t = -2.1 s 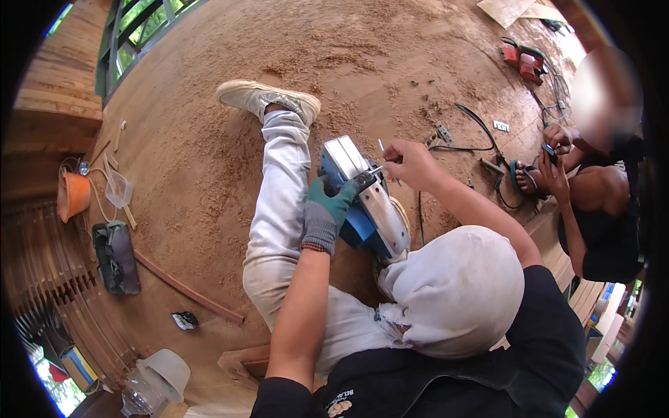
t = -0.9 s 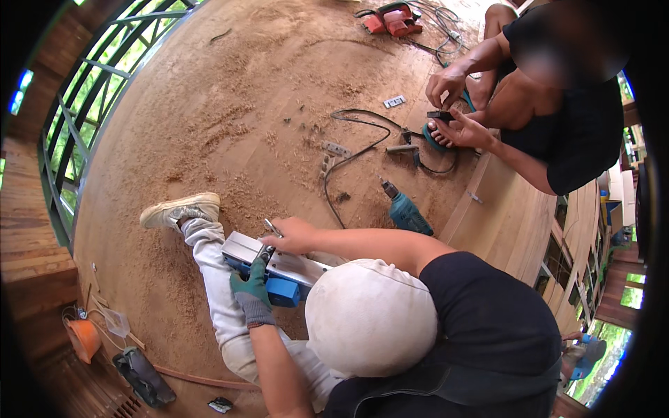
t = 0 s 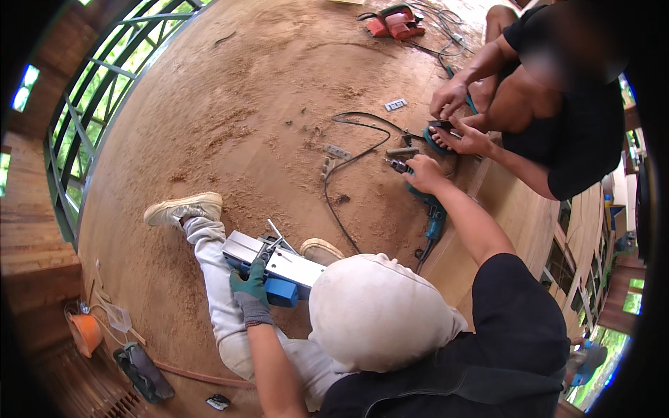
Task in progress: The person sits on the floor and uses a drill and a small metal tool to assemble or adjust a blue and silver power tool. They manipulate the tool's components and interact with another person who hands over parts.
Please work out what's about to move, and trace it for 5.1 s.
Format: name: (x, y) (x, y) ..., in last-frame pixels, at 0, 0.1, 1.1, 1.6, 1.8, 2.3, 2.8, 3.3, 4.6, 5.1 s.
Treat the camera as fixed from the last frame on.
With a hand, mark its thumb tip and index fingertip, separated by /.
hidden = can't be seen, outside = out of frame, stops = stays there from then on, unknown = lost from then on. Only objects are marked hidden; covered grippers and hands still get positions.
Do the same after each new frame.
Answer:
blue and silver electric planer: (274, 271) (275, 270) (285, 262) (283, 263) (283, 263) (283, 263) (279, 266) (283, 265) (272, 269) (270, 267)
small hammer: (402, 152) (404, 151) (332, 212) (324, 221) (338, 228) (321, 234) (312, 244) (314, 244) (295, 251) (289, 242)
right hand: (407, 169)/(411, 161) (411, 155)/(414, 147) (342, 206)/(336, 196) (336, 217)/(336, 204) (342, 225)/(345, 219) (328, 232)/(328, 229) (309, 240)/(312, 237) (312, 242)/(313, 239) (287, 246)/(280, 234) (280, 238)/(274, 231)

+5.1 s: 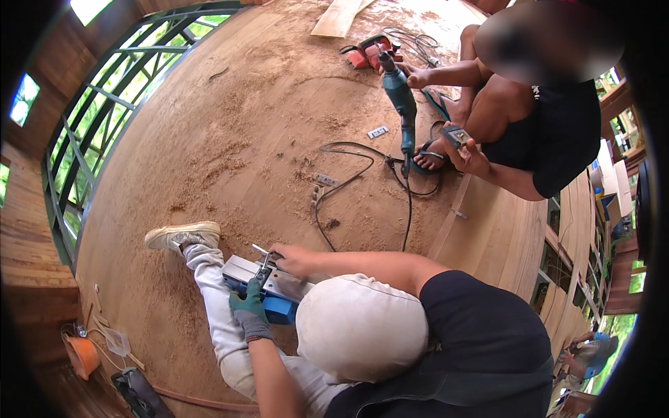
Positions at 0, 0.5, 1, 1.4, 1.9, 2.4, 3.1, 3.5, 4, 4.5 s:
blue and silver electric planer: (268, 291) (273, 290) (280, 287) (276, 290) (283, 289) stops
small hammer: (284, 265) (288, 272) (292, 269) (291, 267) (303, 266) (306, 268) (304, 268) (297, 268) (308, 264) (308, 271)
left hand: (254, 280)/(242, 286) (259, 280)/(248, 286) (263, 279)/(248, 289) (261, 277)/(248, 281) (268, 280)/(253, 281) stops
right hand: (276, 262)/(270, 256) (270, 258)/(275, 253) (271, 255)/(280, 255) (267, 257)/(274, 257) (273, 257)/(279, 259) (272, 255)/(283, 253) (269, 256)/(282, 253) (271, 263)/(276, 259) (280, 251)/(286, 257) (277, 255)/(282, 259)

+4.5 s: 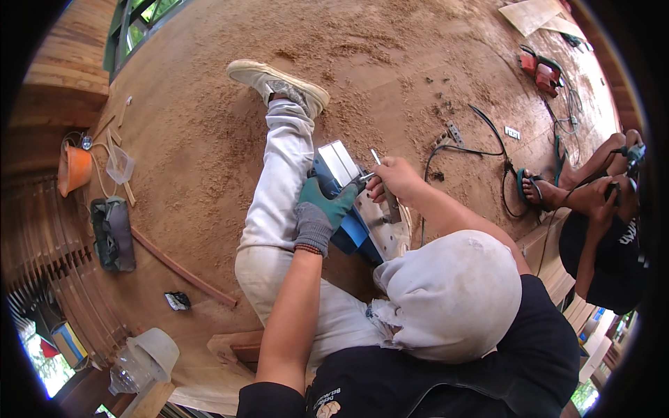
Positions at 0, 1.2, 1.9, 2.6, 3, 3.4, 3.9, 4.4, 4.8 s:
silver T-handle socket wrench: (375, 167) (366, 165) (375, 160) (367, 168) (365, 169) (365, 171) (356, 166) stops
small hammer: (391, 203) (394, 193) (389, 158) (389, 206) (394, 193) (386, 210) (383, 204) (379, 198) hidden
right hand: (373, 167)/(373, 174) (367, 174)/(372, 182) (379, 166)/(373, 168) (370, 168)/(367, 175) (369, 172)/(365, 177) (366, 173)/(365, 187) (357, 178)/(365, 174) (360, 175)/(354, 171) (356, 171)/(359, 172)

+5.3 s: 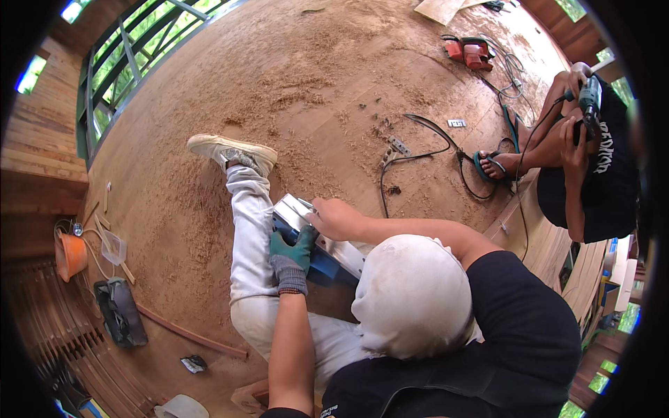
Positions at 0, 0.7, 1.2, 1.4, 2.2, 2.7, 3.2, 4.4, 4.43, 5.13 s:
silver T-handle socket wrench: (311, 209) (315, 213) (319, 216) (318, 196) (316, 211) (317, 215) (311, 218) (312, 207) (314, 206) (355, 213)
small hammer: hidden hidden (335, 186) (333, 191) (347, 232) hidden hidden hidden hidden (377, 235)
left hand: (311, 229)/(286, 231) (311, 228)/(291, 234) (313, 234)/(293, 233) (316, 237)/(292, 233) (317, 234)/(301, 232) (319, 231)/(300, 228) (315, 235)/(298, 232) (310, 234)/(298, 234) (308, 234)/(297, 234) (290, 200)/(287, 213)
right hand: (309, 214)/(318, 213) (317, 219)/(319, 213) (326, 219)/(318, 217) (326, 205)/(320, 206) (316, 217)/(318, 223) (319, 220)/(323, 222) (309, 227)/(321, 222) (314, 210)/(319, 216) (316, 209)/(321, 216) (356, 213)/(356, 220)

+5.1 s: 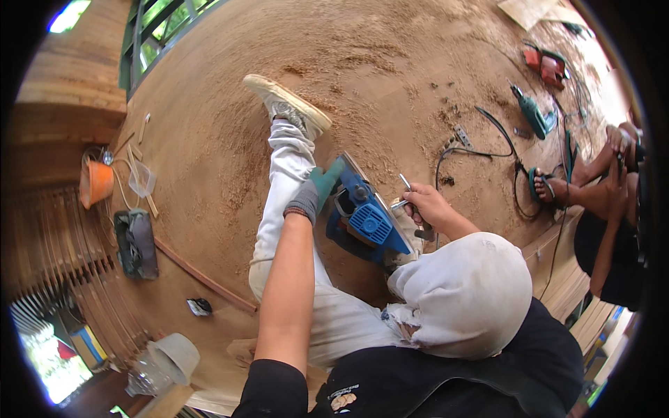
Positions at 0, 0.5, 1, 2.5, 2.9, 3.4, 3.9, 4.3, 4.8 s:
blue and silver electric planer: (366, 214) (375, 220) (367, 237) (371, 234) (371, 235) (367, 235) (362, 231) (365, 231) (350, 231)
silver T-handle socket wrench: (405, 193) (408, 190) (375, 209) (391, 207) (392, 207) (376, 199) (362, 197) (367, 210) (368, 197)
small hammer: (421, 223) (425, 225) hidden (421, 237) (418, 232) (395, 216) (371, 201) (399, 179) (383, 158)
left hand: (340, 163)/(333, 176) (367, 170)/(356, 178) (350, 214)/(331, 193) (367, 200)/(340, 195) (367, 202)/(340, 199) (351, 197)/(332, 193) (342, 194)/(327, 189) (339, 197)/(329, 189) (326, 196)/(318, 179)
right hand: (405, 194)/(404, 201) (407, 191)/(407, 201) (385, 219)/(375, 217) (392, 206)/(393, 217) (392, 201)/(384, 214) (371, 203)/(380, 209) (362, 206)/(372, 204) (380, 214)/(368, 208) (383, 214)/(372, 210)

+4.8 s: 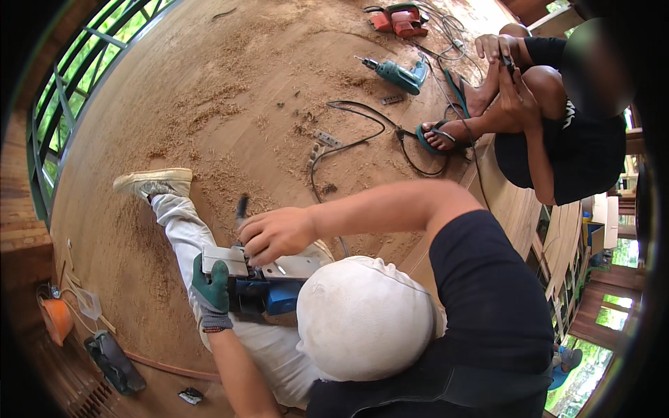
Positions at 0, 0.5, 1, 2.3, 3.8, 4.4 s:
silver T-handle socket wrench: (247, 251) (264, 209) (261, 237) (260, 257) (263, 239) (256, 238)
small hammer: (243, 209) (327, 174) stops
right hand: (268, 258)/(255, 260) (268, 210)/(262, 216) (259, 234)/(264, 241) (270, 262)/(261, 258) (261, 237)/(263, 244) (259, 240)/(268, 243)

